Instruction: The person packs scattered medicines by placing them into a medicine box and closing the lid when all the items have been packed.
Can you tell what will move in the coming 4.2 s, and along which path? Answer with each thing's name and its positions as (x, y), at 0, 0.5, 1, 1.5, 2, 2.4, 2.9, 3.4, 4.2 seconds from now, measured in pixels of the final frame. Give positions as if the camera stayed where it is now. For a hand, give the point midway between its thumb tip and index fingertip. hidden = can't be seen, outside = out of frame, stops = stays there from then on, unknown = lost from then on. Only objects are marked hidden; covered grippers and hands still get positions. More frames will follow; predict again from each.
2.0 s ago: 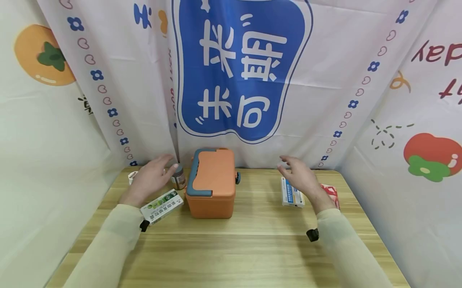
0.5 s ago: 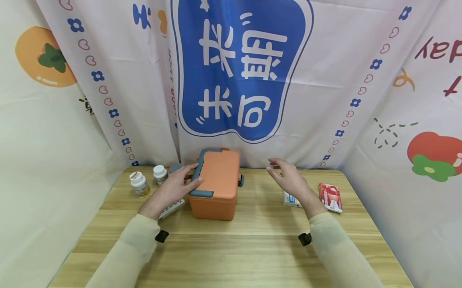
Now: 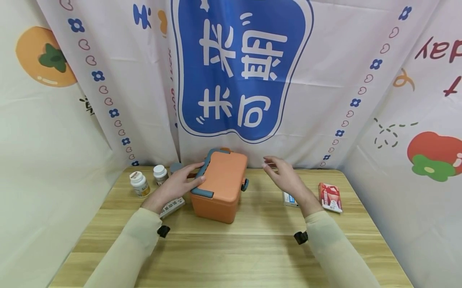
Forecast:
orange plastic medicine box with hinged lid: (219, 186) (225, 190) (230, 192) (234, 194) (234, 194) (235, 192) (235, 192) (235, 192) (239, 192)
left hand: (199, 169) (206, 169) (212, 170) (216, 171) (216, 171) (211, 168) (204, 173) (205, 175) (210, 172)
right hand: (256, 161) (249, 160) (242, 158) (237, 160) (238, 160) (243, 159) (243, 159) (244, 160) (249, 162)

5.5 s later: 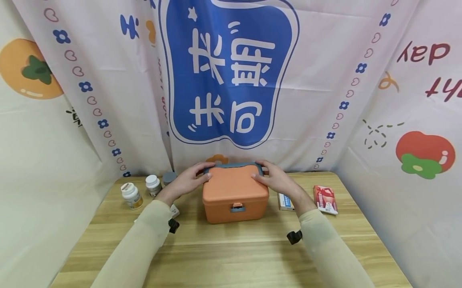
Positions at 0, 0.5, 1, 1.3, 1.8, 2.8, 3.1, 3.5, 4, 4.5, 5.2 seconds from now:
left hand: (208, 169) (207, 169) (206, 174) (205, 177) (202, 182) (200, 191) (200, 189) (200, 183) (199, 171) (197, 161) (197, 153)
right hand: (247, 168) (249, 169) (250, 173) (251, 175) (254, 181) (258, 185) (258, 183) (258, 178) (258, 168) (259, 158) (259, 150)

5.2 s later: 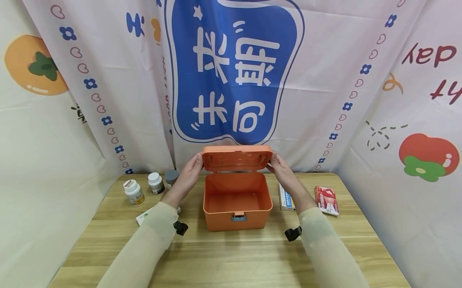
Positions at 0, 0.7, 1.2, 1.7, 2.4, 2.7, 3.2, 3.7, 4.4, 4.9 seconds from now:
left hand: (199, 152) (198, 149) (197, 149) (198, 153) (199, 158) (198, 160) (199, 161) (199, 163) (199, 167) (199, 169)
right hand: (261, 149) (260, 150) (258, 151) (256, 153) (255, 158) (256, 157) (256, 158) (255, 160) (254, 165) (254, 167)

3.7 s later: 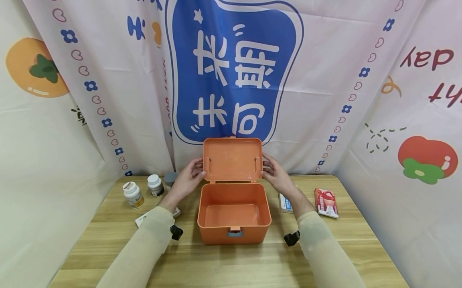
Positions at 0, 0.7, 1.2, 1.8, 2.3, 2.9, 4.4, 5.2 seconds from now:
left hand: (198, 165) (199, 169) (198, 171) (199, 175) (199, 178) (199, 181) (198, 186) (198, 186)
right hand: (255, 162) (253, 167) (254, 169) (253, 173) (253, 174) (253, 175) (275, 177) (280, 185)

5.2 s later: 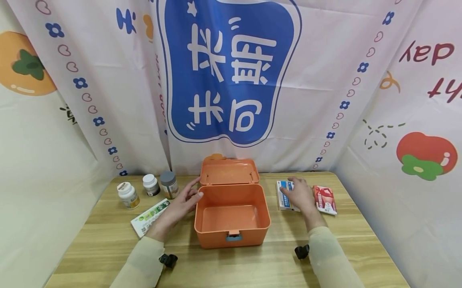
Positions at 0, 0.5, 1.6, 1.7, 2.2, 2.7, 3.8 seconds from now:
blue and white medicine carton: (286, 196) (284, 193) (283, 187) (282, 186) (279, 179) (275, 175) (259, 176)
right hand: (278, 183) (276, 187) (275, 180) (274, 179) (271, 174) (267, 170) (251, 171)

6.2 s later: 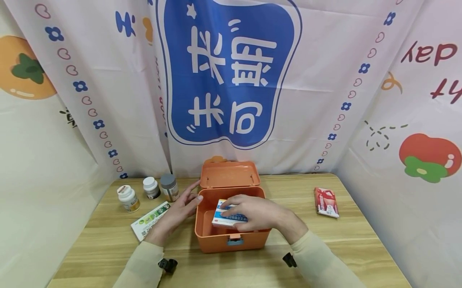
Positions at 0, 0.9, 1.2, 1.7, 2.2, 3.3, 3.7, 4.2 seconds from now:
blue and white medicine carton: (230, 215) (232, 225) (233, 225) (235, 226) (234, 228) (241, 227) stops
right hand: (221, 221) (227, 229) (227, 231) (229, 232) (229, 235) (224, 212) (229, 202) (239, 190)

